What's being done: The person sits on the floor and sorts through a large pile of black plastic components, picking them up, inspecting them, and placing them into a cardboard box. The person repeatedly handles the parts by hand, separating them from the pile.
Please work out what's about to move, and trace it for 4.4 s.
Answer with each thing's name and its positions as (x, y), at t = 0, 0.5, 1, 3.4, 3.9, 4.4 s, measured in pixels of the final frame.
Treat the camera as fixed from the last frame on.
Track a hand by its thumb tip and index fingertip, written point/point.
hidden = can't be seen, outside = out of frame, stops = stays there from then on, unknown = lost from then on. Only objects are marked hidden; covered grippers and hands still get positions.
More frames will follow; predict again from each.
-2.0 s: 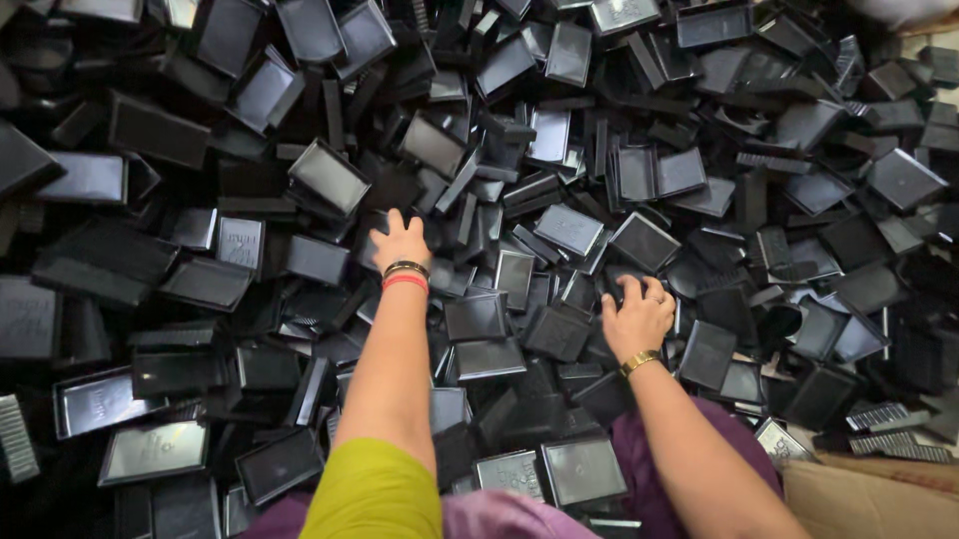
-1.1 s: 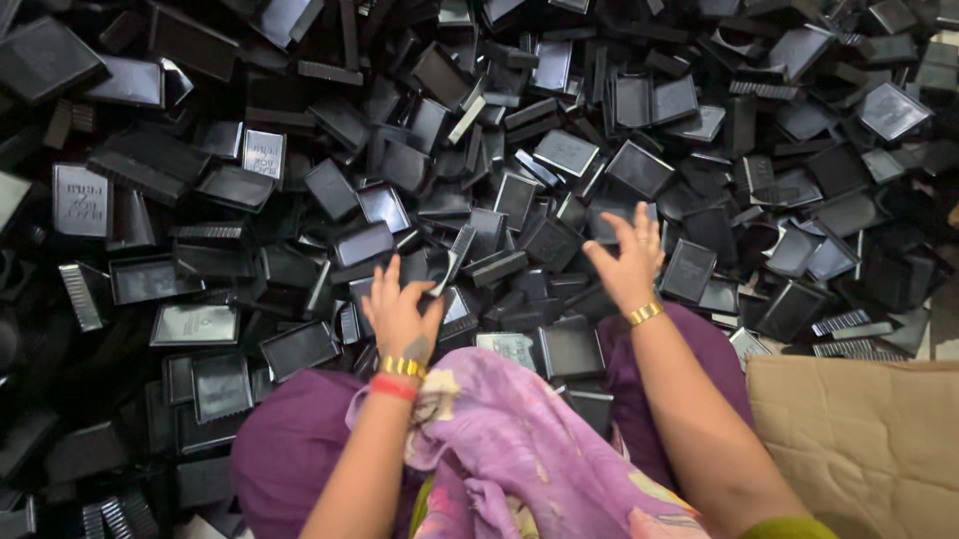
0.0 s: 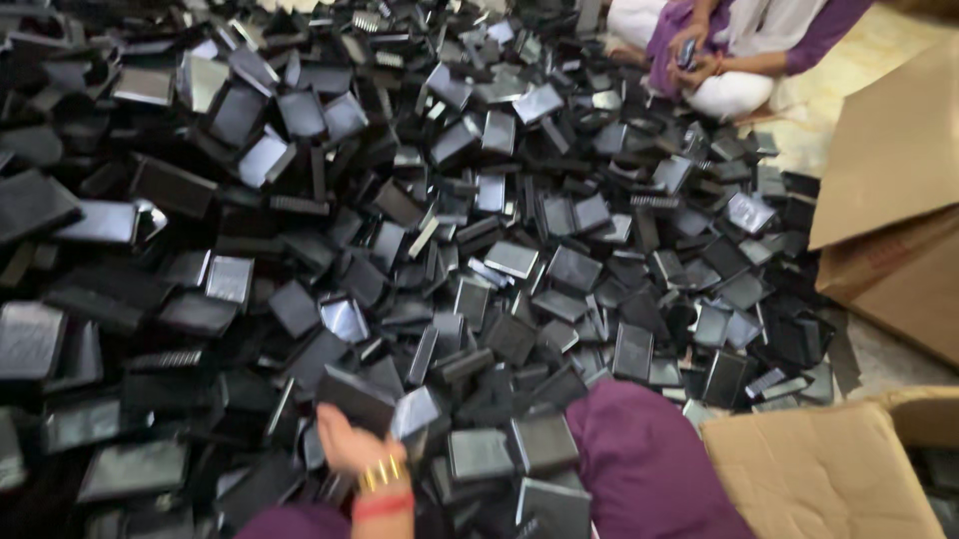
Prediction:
black plastic case half: (357, 401) (373, 355) (408, 352) hidden hidden hidden
ribbed black plastic case half: (511, 259) (511, 259) (495, 293) hidden hidden hidden
left hand: (321, 400)/(326, 385) (347, 342)/(363, 326) (400, 351)/(413, 336) unknown
right hand: (475, 454)/(468, 443) (523, 290)/(526, 277) (525, 298)/(516, 296) unknown

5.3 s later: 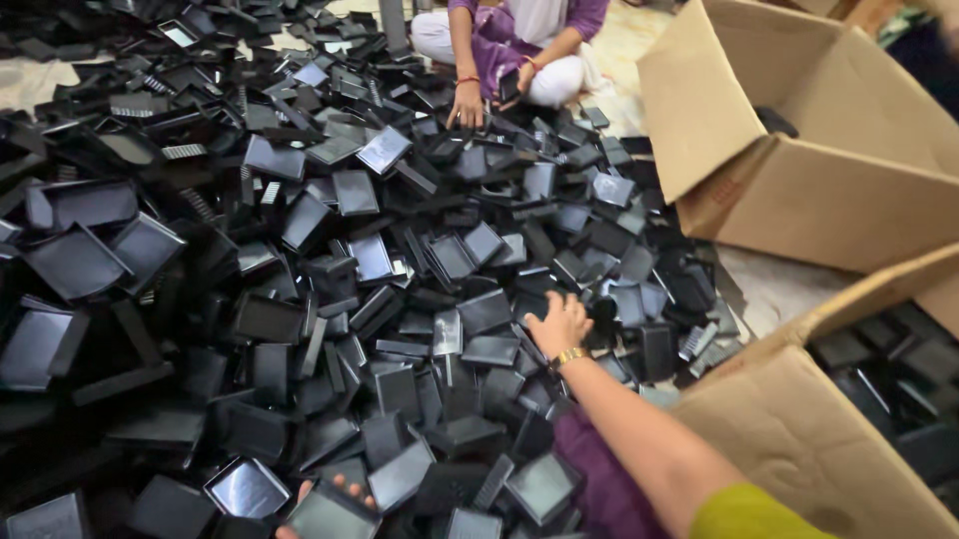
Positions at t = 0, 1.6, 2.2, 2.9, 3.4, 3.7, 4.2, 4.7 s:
black plastic case half: (330, 517) hidden (347, 525) (350, 517) (354, 507) (403, 460) (416, 455) (419, 474)
ribbed black plastic case half: hidden hidden hidden hidden (620, 346) (460, 426) (437, 444) (428, 461)
right hand: (526, 321)/(546, 295) (661, 319)/(687, 333) (542, 310)/(558, 299) (652, 404)/(664, 399) (608, 327)/(609, 323) (460, 408)/(440, 393) (431, 434)/(420, 412) (443, 502)/(423, 457)

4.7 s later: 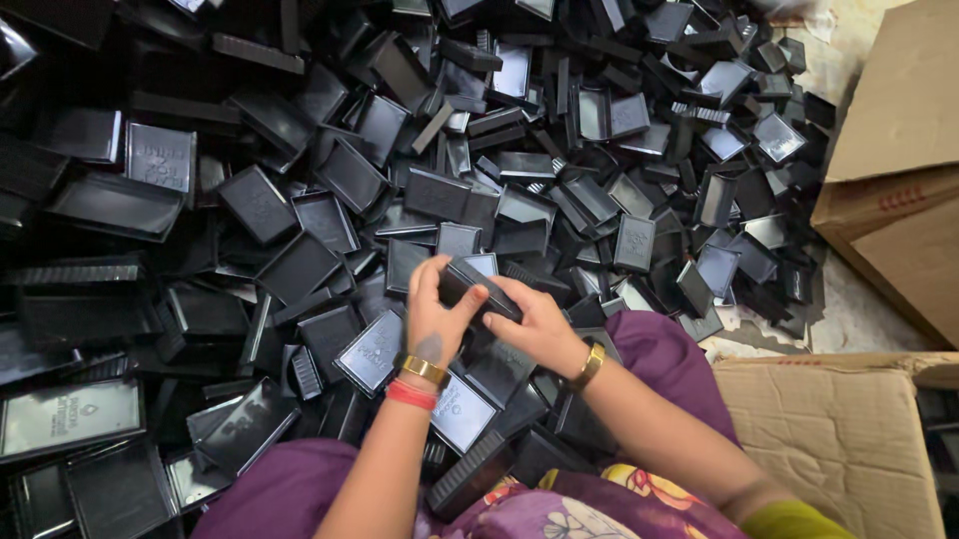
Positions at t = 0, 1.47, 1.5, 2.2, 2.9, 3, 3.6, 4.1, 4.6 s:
ribbed black plastic case half: hidden (435, 270) (439, 273) (455, 275) (548, 280) (547, 283) (507, 271) (504, 276) (463, 282)
black plastic case lid: hidden (477, 213) (467, 254) (465, 264) (553, 279) (551, 283) (513, 270) (511, 272) (466, 279)
left hand: (481, 285)/(454, 260) (423, 262)/(403, 236) (425, 262)/(406, 236) (450, 273)/(433, 235) (543, 326)/(521, 282) (545, 328)/(522, 286) (519, 301)/(490, 272) (504, 290)/(481, 247) (449, 263)/(435, 257)
right hand: (484, 326)/(479, 283) (492, 235)/(495, 218) (486, 252)/(486, 223) (492, 281)/(477, 247) (616, 203)/(554, 234) (606, 201)/(549, 235) (529, 259)/(504, 244) (513, 256)/(501, 220) (491, 309)/(488, 261)

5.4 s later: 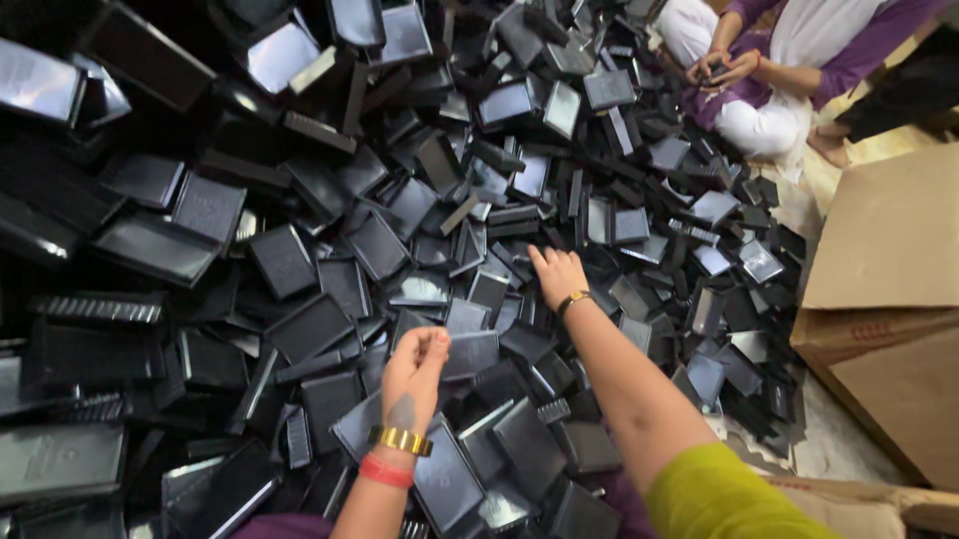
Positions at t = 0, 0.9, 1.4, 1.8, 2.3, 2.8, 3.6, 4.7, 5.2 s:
black plastic case half: hidden (518, 318) (588, 288) (490, 350) (508, 347) (580, 421) (489, 356) hidden hidden
ribbed black plastic case half: hidden hidden hidden hidden hidden hidden hidden (345, 283) (321, 306)
left hand: (444, 336)/(446, 335) (464, 348)/(443, 308) (513, 429)/(534, 376) (499, 357)/(509, 323) (227, 305)/(179, 331) (238, 298)/(196, 327) (394, 370)/(378, 332) (376, 303)/(352, 263) (321, 312)/(293, 275)
right hand: (545, 272)/(532, 244) (530, 331)/(516, 305) (603, 301)/(589, 278) (519, 327)/(476, 346) (561, 322)/(483, 325) (636, 410)/(558, 386) (499, 369)/(488, 343) (560, 447)/(516, 432) (518, 328)/(530, 307)

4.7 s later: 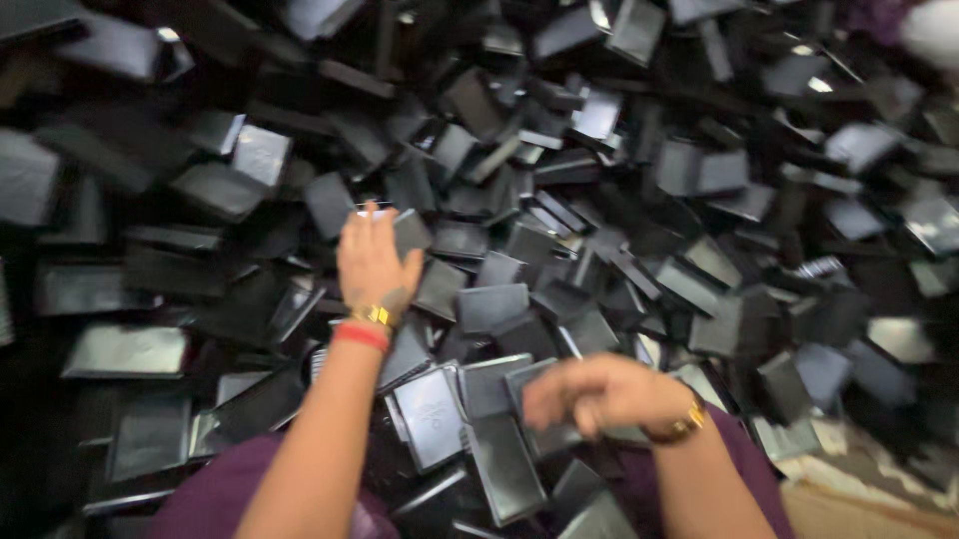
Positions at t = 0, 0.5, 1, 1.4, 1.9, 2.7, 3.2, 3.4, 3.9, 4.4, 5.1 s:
ribbed black plastic case half: (393, 232) (362, 250) (504, 314) (489, 311) (508, 327) hidden hidden hidden hidden hidden hidden
black plastic case lid: hidden (616, 263) (524, 317) (561, 304) (530, 327) hidden hidden hidden hidden hidden hidden
black plastic case half: hidden hidden hidden hidden hidden hidden (535, 303) (563, 321) (579, 316) (575, 310) (578, 306)
left hand: (422, 253)/(398, 212) (357, 255)/(341, 221) (508, 320)/(489, 279) (487, 307)/(469, 266) (514, 344)/(495, 288) (359, 309)/(344, 299) (516, 340)/(510, 308) (415, 334)/(423, 312) (294, 291)/(272, 284) (351, 340)/(336, 332) (374, 388)/(367, 384)
right hand: (583, 416)/(543, 395) (585, 293)/(601, 271) (518, 350)/(530, 286) (556, 327)/(556, 282) (534, 348)/(525, 302) (568, 312)/(548, 309) (535, 351)/(542, 284) (566, 323)/(550, 285) (589, 302)/(563, 289) (589, 292)/(559, 283) (599, 287)/(567, 278)

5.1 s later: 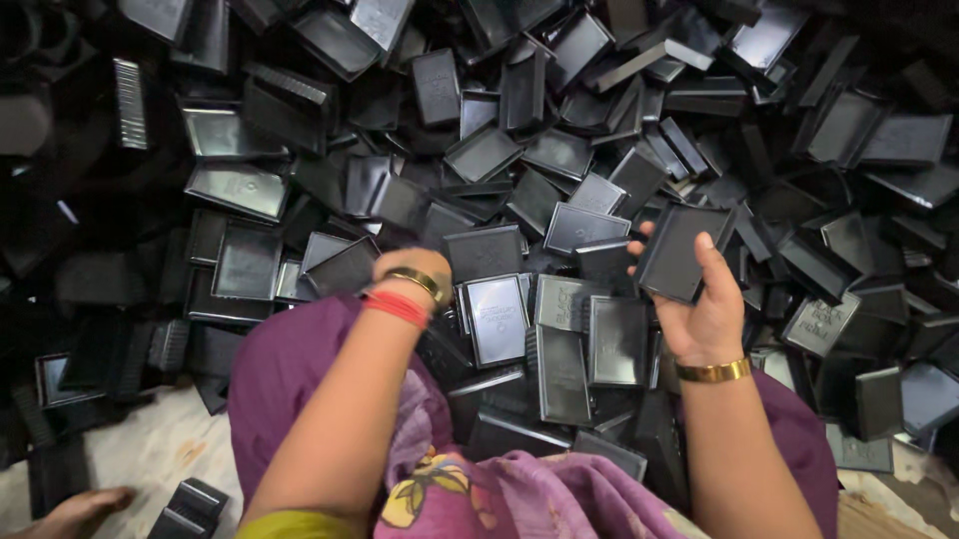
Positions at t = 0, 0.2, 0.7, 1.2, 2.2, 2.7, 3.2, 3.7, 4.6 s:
black plastic case half: (683, 252) (689, 252) (680, 251) (655, 251) (581, 255) (629, 386) stops
black plastic case lid: hidden hidden (266, 129) (398, 151) (569, 261) hidden hidden hidden hidden
black plastic case half: hidden hidden hidden hidden hidden hidden (378, 161) (577, 237) (613, 241)
left hand: (437, 285)/(430, 281) (448, 272)/(444, 272) (303, 159)/(286, 134) (420, 168)/(407, 156) (594, 290)/(585, 225) (500, 243)/(508, 234) (388, 175)/(362, 149) (577, 249)/(560, 194) (596, 285)/(579, 195)
right hand: (708, 239)/(671, 222) (713, 232)/(674, 216) (691, 229)/(662, 214) (669, 237)/(632, 218) (594, 294)/(593, 243) (659, 342)/(617, 315) (689, 254)/(670, 232) (596, 295)/(630, 225) (644, 309)/(667, 224)

